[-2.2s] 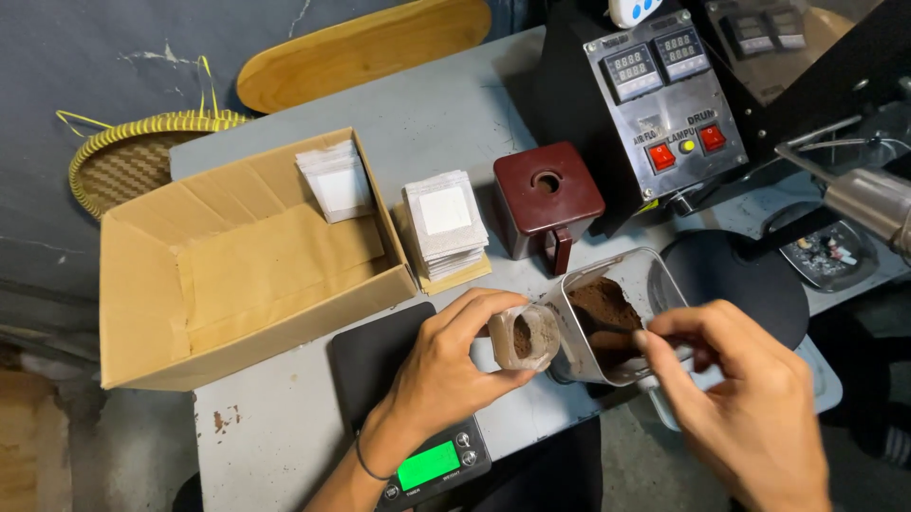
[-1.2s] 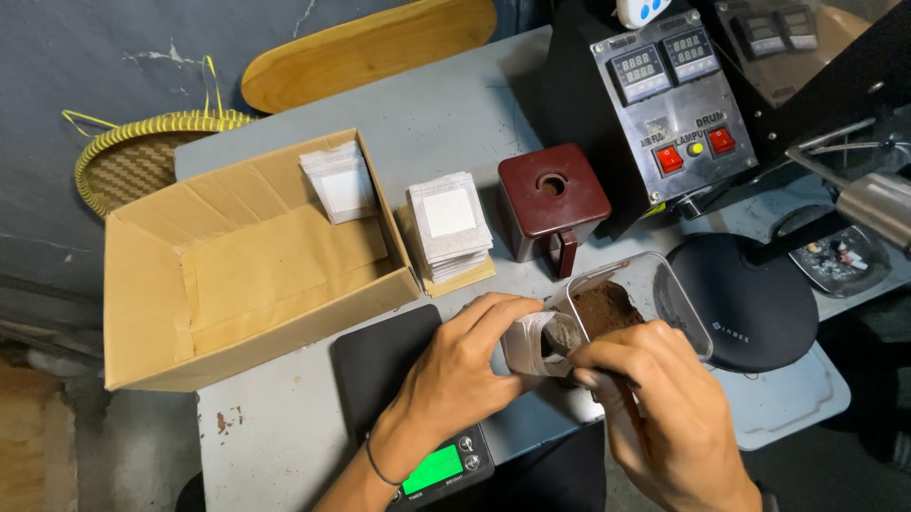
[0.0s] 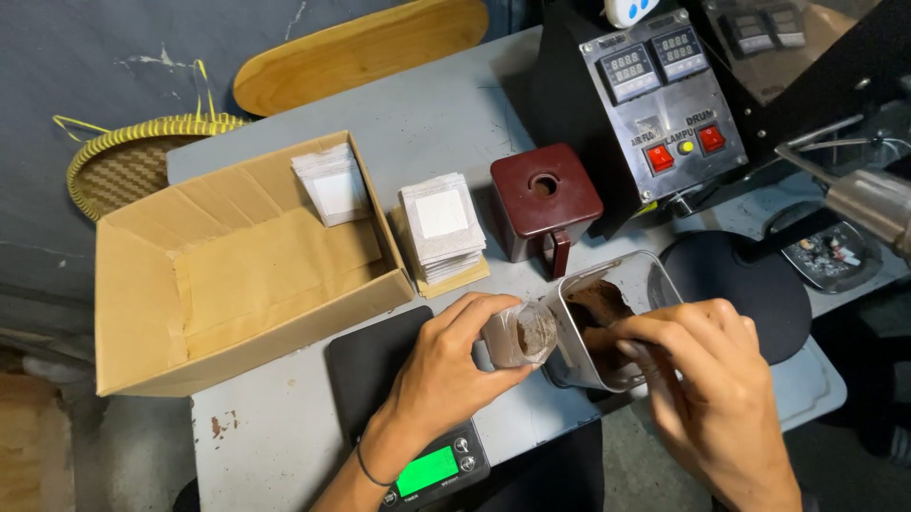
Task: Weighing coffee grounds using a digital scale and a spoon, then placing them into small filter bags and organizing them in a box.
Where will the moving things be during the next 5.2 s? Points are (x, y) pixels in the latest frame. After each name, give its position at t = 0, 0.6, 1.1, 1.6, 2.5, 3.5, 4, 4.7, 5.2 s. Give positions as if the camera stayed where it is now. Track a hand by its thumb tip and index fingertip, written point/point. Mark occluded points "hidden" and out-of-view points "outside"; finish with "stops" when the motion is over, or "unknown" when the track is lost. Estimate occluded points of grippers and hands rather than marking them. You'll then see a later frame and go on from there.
black spoon: (615, 343) (622, 333) (636, 332) stops
white filter bag: (520, 334) (476, 347) (404, 362) (378, 374) (379, 375) (379, 375) (382, 374) (408, 367) (375, 377)
left hand: (529, 359)/(519, 303) (487, 371)/(474, 314) (417, 385)/(400, 318) (378, 401)/(364, 384) (294, 390)/(300, 397) (301, 391)/(306, 396) (360, 388)/(351, 385) (399, 379)/(375, 350) (391, 392)/(379, 379)
right hand: (630, 343)/(618, 337) (659, 351)/(650, 341) (422, 357)/(422, 305) (403, 359)/(412, 322) (464, 317)/(462, 336) (463, 321)/(465, 338) (448, 337)/(456, 327) (438, 354)/(442, 316) (377, 363)/(373, 325)

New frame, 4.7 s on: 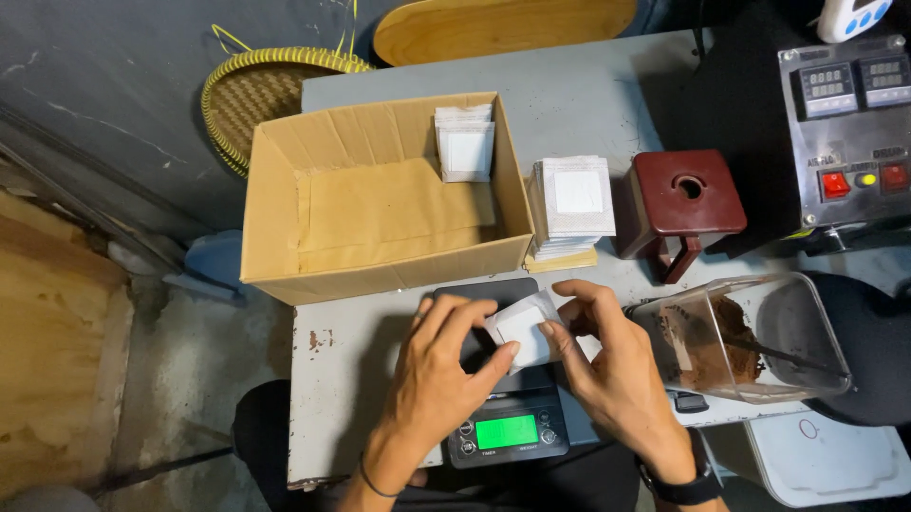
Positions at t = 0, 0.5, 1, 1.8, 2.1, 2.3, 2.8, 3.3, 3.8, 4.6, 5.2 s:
white filter bag: (522, 333) (508, 332) (484, 316) (462, 163) (457, 163) (456, 162) (456, 159) (470, 162) stops
left hand: (510, 342)/(494, 310) (506, 352)/(494, 337) (463, 321)/(462, 313) (431, 182)/(439, 171) (428, 185)/(428, 169) (429, 189)/(431, 174) (421, 179)/(423, 176) (403, 278)/(394, 247) (368, 277)/(375, 268) (388, 274)/(389, 270) (385, 276)/(389, 270)
right hand: (550, 329)/(560, 293) (513, 319)/(523, 282) (491, 323)/(505, 310) (487, 168)/(488, 162) (488, 157)/(486, 147) (484, 152)/(469, 121) (478, 138)/(488, 143) (509, 257)/(504, 220) (528, 251)/(520, 239) stops

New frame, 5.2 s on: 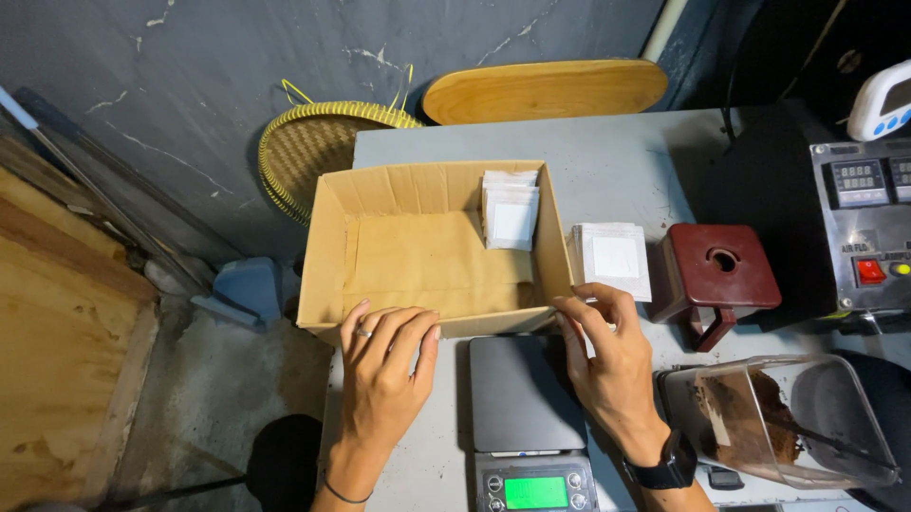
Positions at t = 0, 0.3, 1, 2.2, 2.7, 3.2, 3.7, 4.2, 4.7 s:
white filter bag: (615, 257) (615, 257) (615, 257) (615, 257) (615, 257) (621, 258) (631, 271) (567, 370) (541, 379)
left hand: (430, 325)/(435, 320) (431, 326)/(436, 320) (436, 325)/(440, 317) (471, 375)/(461, 390) (552, 379)/(539, 388) (571, 371)/(578, 362) (569, 358)/(577, 348) (544, 368)/(536, 382) (538, 386)/(535, 397)
right hand: (565, 317)/(559, 302) (565, 318)/(559, 299) (566, 328)/(566, 299) (578, 366)/(583, 375) (620, 324)/(611, 308) (620, 297)/(612, 275) (651, 298)/(640, 285) (597, 365)/(601, 361) (551, 408)/(545, 383)

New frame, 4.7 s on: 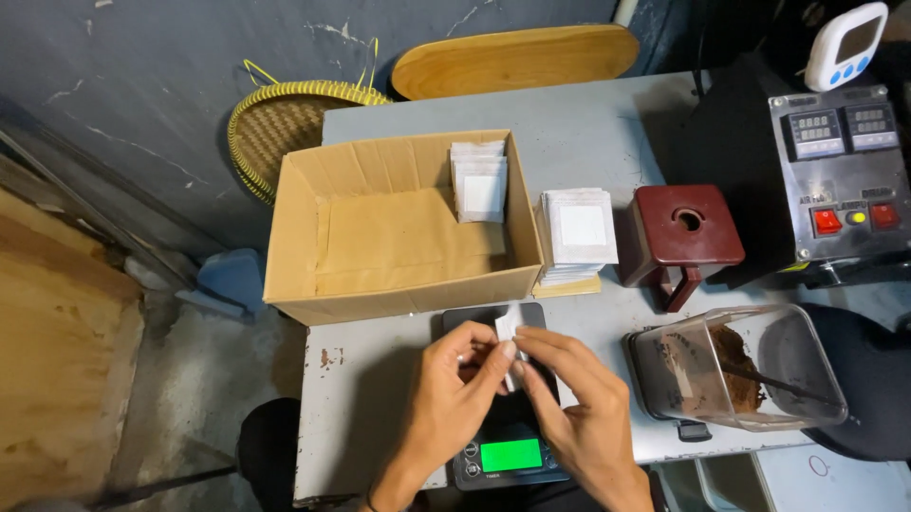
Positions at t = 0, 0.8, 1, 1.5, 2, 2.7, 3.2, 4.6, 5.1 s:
black spoon: (776, 384) (776, 384) (776, 384) (776, 384) (776, 384) (776, 384) (776, 384) (736, 356) (704, 349)
white filter bag: (508, 338) (533, 351) (534, 352) (533, 346) (541, 345) (534, 339) (542, 337) (618, 342) (672, 365)
left hand: (509, 347)/(506, 358) (537, 351)/(529, 356) (537, 348)/(530, 356) (542, 348)/(532, 358) (539, 346)/(524, 356) (541, 363)/(523, 345) (568, 357)/(543, 298) (606, 357)/(629, 307) (661, 383)/(689, 329)
right hand: (521, 367)/(514, 342) (548, 354)/(535, 342) (549, 355)/(536, 344) (551, 354)/(538, 345) (547, 352)/(547, 345) (567, 352)/(557, 348) (564, 343)/(558, 336) (770, 367)/(761, 325) (737, 360)/(742, 360)

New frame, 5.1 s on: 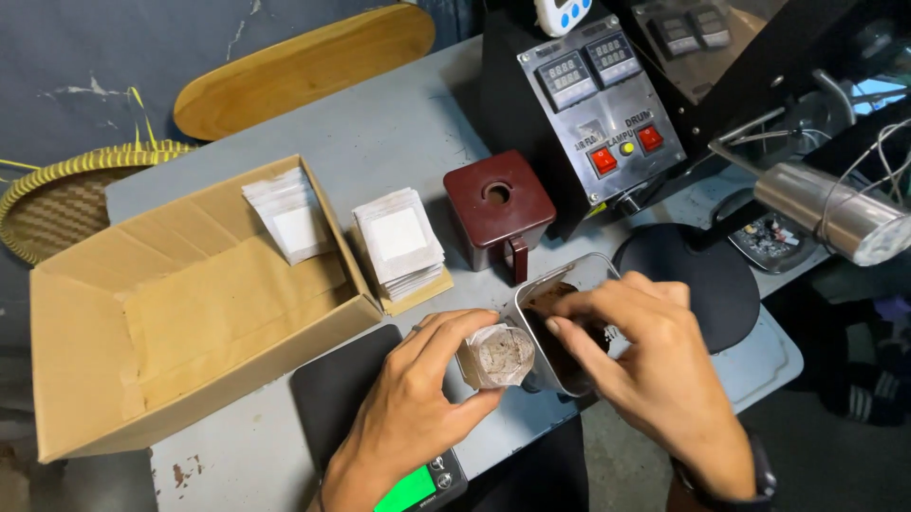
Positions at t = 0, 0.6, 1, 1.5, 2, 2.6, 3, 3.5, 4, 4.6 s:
black spoon: (544, 314) (598, 317) (607, 309) (651, 302) (515, 348) (604, 312) (588, 320) (629, 302) (593, 325) (633, 328)
white filter bag: (497, 356) (504, 356) (497, 346) (491, 337) (485, 343) stops
left hand: (495, 376)/(495, 318) (500, 378)/(505, 318) (493, 375)/(494, 311) (502, 366)/(488, 299) (493, 374)/(490, 307) (494, 372)/(487, 306) (492, 374)/(487, 310) (496, 370)/(488, 308) (495, 372)/(489, 311) (487, 376)/(483, 313)
right hand: (551, 328)/(558, 324) (574, 329)/(572, 327) (608, 306)/(595, 311) (691, 292)/(670, 295) (530, 373)/(523, 358) (626, 316)/(615, 311) (582, 328)/(570, 325) (670, 288)/(647, 290) (632, 314)/(612, 309) (690, 330)/(663, 327)

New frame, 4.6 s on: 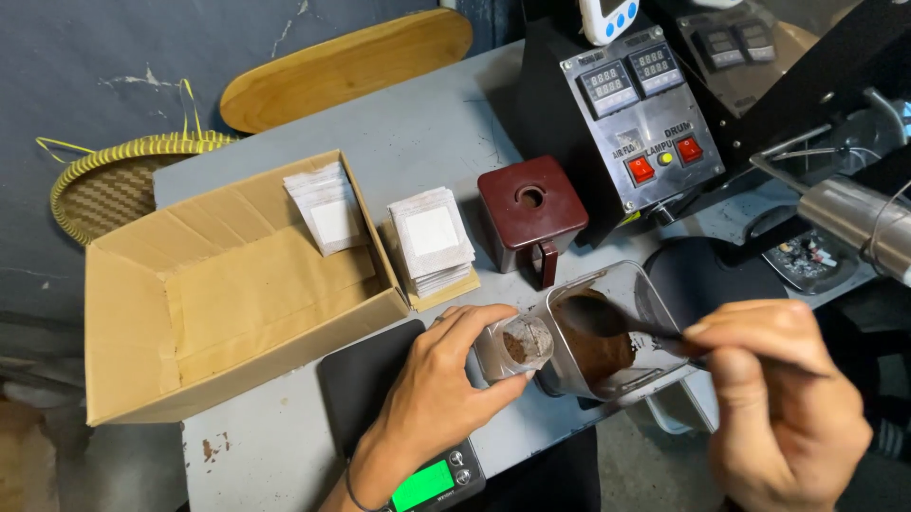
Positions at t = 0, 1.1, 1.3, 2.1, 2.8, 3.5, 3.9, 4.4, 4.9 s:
black spoon: (669, 334) (616, 353) stops
white filter bag: (514, 346) (451, 364) (437, 362) (389, 377) (396, 382) (396, 381) (396, 381) (397, 380) (433, 361)
left hand: (514, 374)/(514, 313) (463, 386)/(437, 336) (416, 379)/(405, 329) (355, 384)/(359, 369) (320, 385)/(307, 375) (293, 398)/(289, 389) (294, 398)/(290, 386) (350, 390)/(338, 378) (404, 391)/(387, 369)
right hand: (728, 340)/(699, 336) (446, 423)/(474, 330) (418, 391)/(443, 344) (394, 367)/(415, 382) (407, 361)/(436, 378) (461, 318)/(455, 333) (457, 318)/(452, 334) (440, 341)/(445, 335) (444, 345)/(448, 313)

